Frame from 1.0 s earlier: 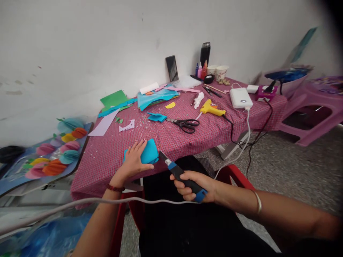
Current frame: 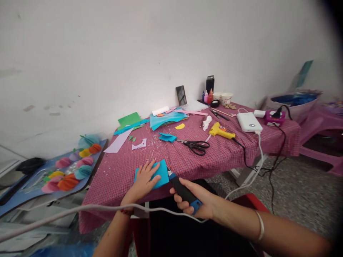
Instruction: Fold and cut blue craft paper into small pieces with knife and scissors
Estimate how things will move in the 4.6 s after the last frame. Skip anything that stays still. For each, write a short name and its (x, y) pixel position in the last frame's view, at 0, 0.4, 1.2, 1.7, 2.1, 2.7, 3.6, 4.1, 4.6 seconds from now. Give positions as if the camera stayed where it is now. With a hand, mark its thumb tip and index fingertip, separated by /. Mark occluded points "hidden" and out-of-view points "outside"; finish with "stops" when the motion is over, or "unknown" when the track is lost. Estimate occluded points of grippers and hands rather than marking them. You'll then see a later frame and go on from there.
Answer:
black and blue utility knife: (183, 191) (178, 186) (177, 187) (178, 185) (183, 180) (194, 132) (191, 135) stops
folded blue craft paper: (155, 174) (155, 174) (154, 175) (155, 176) (156, 176) (156, 176) (141, 166) (147, 168) (152, 177)
left hand: (159, 175)/(160, 164) (157, 173)/(160, 164) (158, 173)/(161, 164) (158, 173)/(161, 164) (158, 174)/(161, 164) (157, 177)/(156, 170) (133, 166)/(139, 162) (132, 172)/(136, 163) (127, 206)/(140, 177)
right hand: (179, 179)/(173, 191) (176, 175)/(169, 187) (175, 176)/(169, 185) (176, 174)/(171, 184) (184, 171)/(179, 179) (196, 136)/(195, 134) (161, 149)/(154, 149) (156, 167)/(153, 166) (161, 172)/(160, 174)

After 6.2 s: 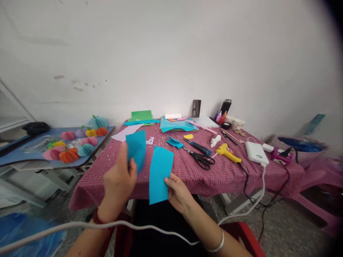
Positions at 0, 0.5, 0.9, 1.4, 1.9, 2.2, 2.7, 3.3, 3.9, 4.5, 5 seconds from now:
folded blue craft paper: (160, 175) (180, 164) (172, 171) (168, 178) (174, 194) (173, 189) (172, 163) (166, 147) (164, 138) (166, 142) (167, 140)
flat blue craft paper piece: (136, 149) (135, 160) (138, 163) stops
left hand: (132, 165)/(121, 147) (121, 166)/(129, 157) (146, 167)/(148, 162) (163, 173)/(163, 169) (164, 178)/(159, 183) (163, 177)/(159, 180) (165, 161)/(166, 156) (159, 149)/(156, 150) (167, 141)/(166, 143) (164, 146)/(162, 148) (169, 135)/(163, 140)
right hand: (164, 179)/(161, 176) (185, 170)/(181, 165) (180, 173)/(177, 168) (176, 176)/(171, 170) (184, 179)/(180, 184) (185, 178)/(180, 184) (185, 157)/(177, 161) (178, 145)/(171, 146) (175, 137)/(170, 137) (167, 140)/(166, 140) (169, 133)/(170, 138)

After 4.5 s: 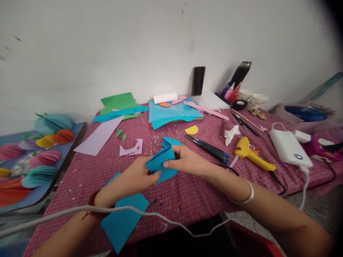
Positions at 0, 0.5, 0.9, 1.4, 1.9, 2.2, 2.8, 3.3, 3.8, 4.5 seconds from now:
black and blue utility knife: (211, 149) (211, 149) (211, 149) (211, 149) (211, 149) (211, 149) (211, 149) (211, 149) (211, 149) (206, 140)
folded blue craft paper: (162, 163) (164, 162) (165, 162) (150, 149) (165, 153) (168, 157) (167, 162) (167, 162) (152, 148) (145, 146)
left hand: (161, 171)/(158, 175) (165, 152)/(157, 161) (165, 152)/(158, 161) (148, 136)/(145, 140) (170, 159)/(169, 159) (170, 164)/(173, 161) (169, 158)/(167, 167) (161, 150)/(159, 158) (156, 147)/(154, 145) (146, 141)/(142, 148)
right hand: (163, 167)/(162, 161) (165, 151)/(169, 154) (169, 148)/(172, 157) (167, 152)/(173, 160) (166, 153)/(166, 153) (178, 134)/(182, 145) (165, 158)/(164, 160) (167, 154)/(164, 157) (193, 149)/(191, 151) (208, 147)/(203, 139)

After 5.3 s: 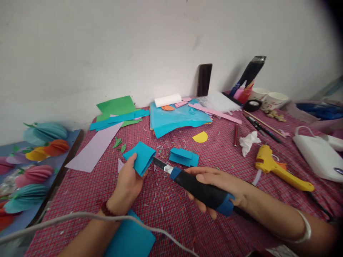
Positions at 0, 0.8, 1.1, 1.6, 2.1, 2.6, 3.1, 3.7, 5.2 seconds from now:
black and blue utility knife: (197, 188) (195, 184) (193, 183) (195, 184) (196, 184) (196, 185) (196, 185) (197, 185) (212, 168)
folded blue craft paper: (141, 158) (152, 157) (150, 157) (148, 156) (154, 158) (152, 158) (157, 162) (159, 164) (160, 166)
left hand: (137, 154)/(136, 155) (156, 163)/(145, 169) (157, 161)/(150, 162) (155, 159)/(147, 163) (160, 163)/(156, 163) (159, 162)/(156, 164) (161, 165)/(158, 169) (163, 165)/(159, 171) (164, 163)/(161, 172)
right hand: (197, 178)/(181, 177) (196, 187)/(184, 180) (190, 189)/(181, 179) (192, 184)/(184, 185) (193, 183)/(184, 180) (193, 183)/(186, 183) (193, 183)/(186, 183) (195, 183)/(186, 182) (208, 165)/(199, 165)

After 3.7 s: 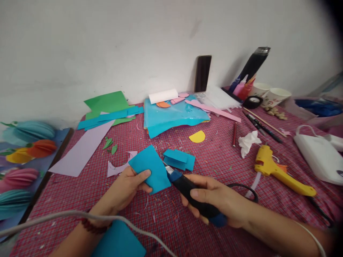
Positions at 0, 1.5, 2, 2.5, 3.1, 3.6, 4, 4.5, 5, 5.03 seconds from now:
black and blue utility knife: (192, 193) (209, 174) (226, 153) (234, 170) stops
folded blue craft paper: (151, 169) (152, 172) (148, 170) (142, 185) (147, 190) (154, 196) (156, 201) stops
left hand: (155, 171)/(151, 177) (156, 169)/(154, 177) (146, 163)/(143, 175) (129, 171)/(141, 185) (136, 172)/(149, 183) (146, 189)/(148, 183) (144, 191)/(141, 192) (141, 191)/(140, 192) (142, 187)/(141, 185) (142, 186)/(141, 185)
right hand: (189, 194)/(180, 191) (204, 173)/(195, 172) (230, 161)/(220, 145) (167, 208)/(163, 197) (156, 191)/(154, 189) (158, 190)/(153, 186) (166, 188)/(157, 198) (171, 188)/(157, 203) (172, 193)/(155, 205) (172, 192)/(155, 204)

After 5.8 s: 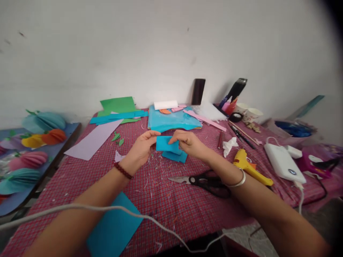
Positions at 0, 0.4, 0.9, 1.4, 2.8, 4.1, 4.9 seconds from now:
folded blue craft paper: (167, 144) (174, 141) (176, 143) (176, 143) (177, 140) (177, 138) (179, 143)
left hand: (162, 138)/(160, 135) (168, 136)/(168, 134) (168, 136)/(170, 135) (168, 137)/(169, 136) (175, 139)/(171, 132) (177, 137)/(172, 133) (180, 144)/(176, 131)
right hand: (182, 143)/(170, 146) (187, 140)/(177, 141) (179, 141)/(176, 137) (177, 141)/(174, 141) (181, 136)/(178, 131) (177, 139)/(180, 144) (180, 140)/(183, 142)

